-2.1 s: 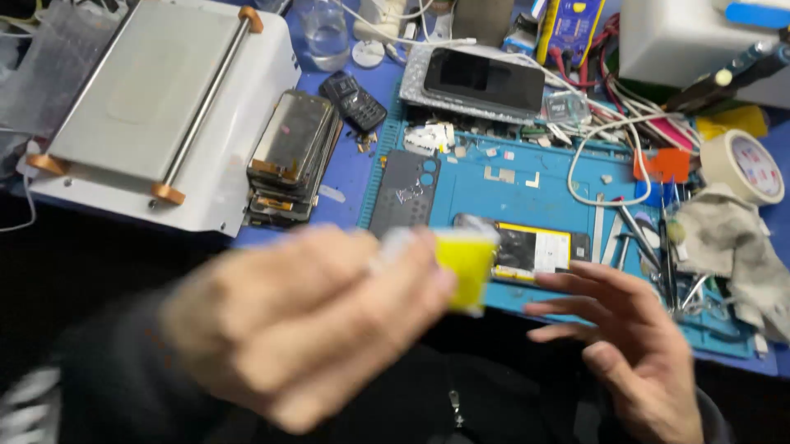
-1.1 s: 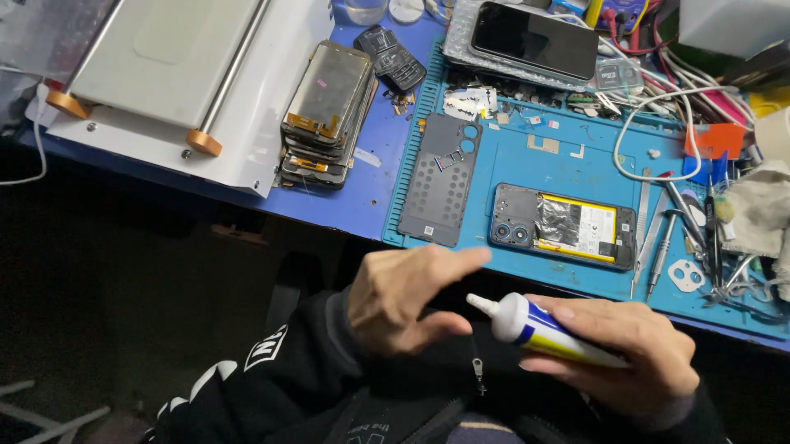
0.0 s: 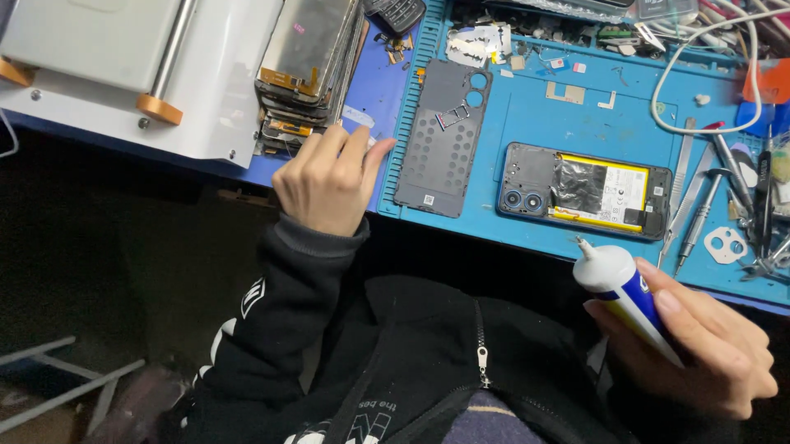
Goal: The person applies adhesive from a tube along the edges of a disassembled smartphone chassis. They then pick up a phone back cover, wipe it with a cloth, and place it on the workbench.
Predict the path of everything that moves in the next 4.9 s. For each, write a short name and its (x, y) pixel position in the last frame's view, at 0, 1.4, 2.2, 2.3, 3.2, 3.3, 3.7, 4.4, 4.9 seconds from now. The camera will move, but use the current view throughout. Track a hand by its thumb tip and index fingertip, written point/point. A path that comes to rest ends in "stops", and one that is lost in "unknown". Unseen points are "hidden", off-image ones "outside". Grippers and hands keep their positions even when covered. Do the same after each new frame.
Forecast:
blue and yellow B7000 adhesive tube: (632, 302) (650, 191) (633, 231) (629, 225) (573, 294) (573, 286) (548, 276) (541, 283) (532, 285)
left hand: (387, 142)/(364, 126) (609, 260)/(640, 227) (627, 286)/(632, 265) (627, 290)/(627, 270) (605, 354)/(623, 335) (593, 362)/(629, 320) (596, 332)/(579, 356) (606, 311)/(619, 305) (596, 335)/(596, 338)
right hand: (592, 303)/(671, 284) (652, 269)/(660, 249) (642, 279)/(653, 267) (651, 281)/(661, 272) (649, 371)/(661, 357) (647, 378)/(657, 358) (641, 330)/(643, 321) (623, 294)/(621, 323) (596, 298)/(585, 335)

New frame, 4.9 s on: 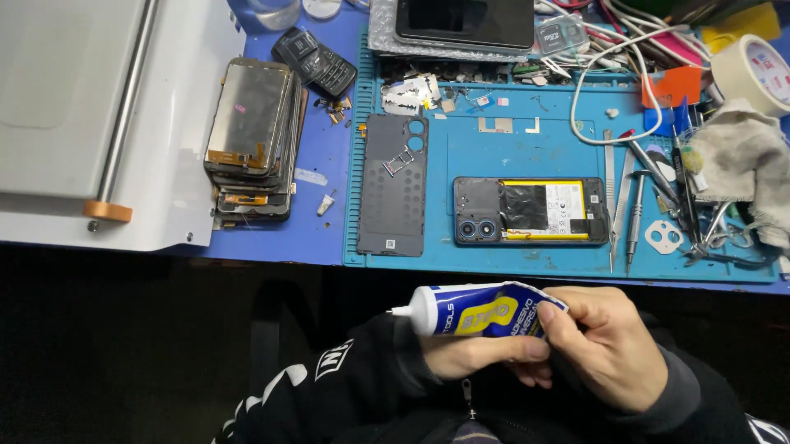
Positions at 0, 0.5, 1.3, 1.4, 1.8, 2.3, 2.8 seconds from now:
blue and yellow B7000 adhesive tube: (481, 311) (488, 318) (502, 311) (503, 311) (500, 297) (510, 301) (509, 290)
left hand: (544, 352)/(547, 354) (540, 386)/(536, 394) (553, 343)/(578, 327) (556, 340)/(574, 337) (543, 338)/(562, 361) (549, 328)/(582, 317) (545, 318)/(565, 313)
right hand: (541, 313)/(540, 351) (559, 375)/(564, 347) (553, 314)/(565, 290) (554, 316)/(563, 289) (570, 318)/(567, 305) (560, 299)/(573, 264) (556, 298)/(573, 269)

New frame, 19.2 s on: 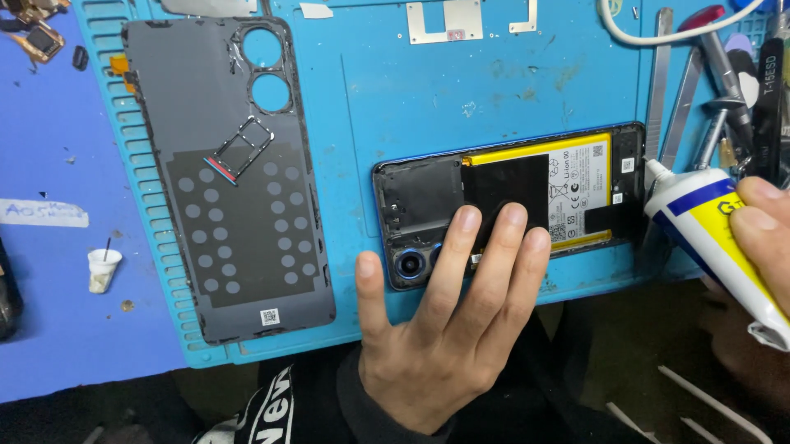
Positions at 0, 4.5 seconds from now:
blue and yellow B7000 adhesive tube: (722, 244) (719, 322)
right hand: (745, 228)/(744, 202) (730, 301)/(725, 324)

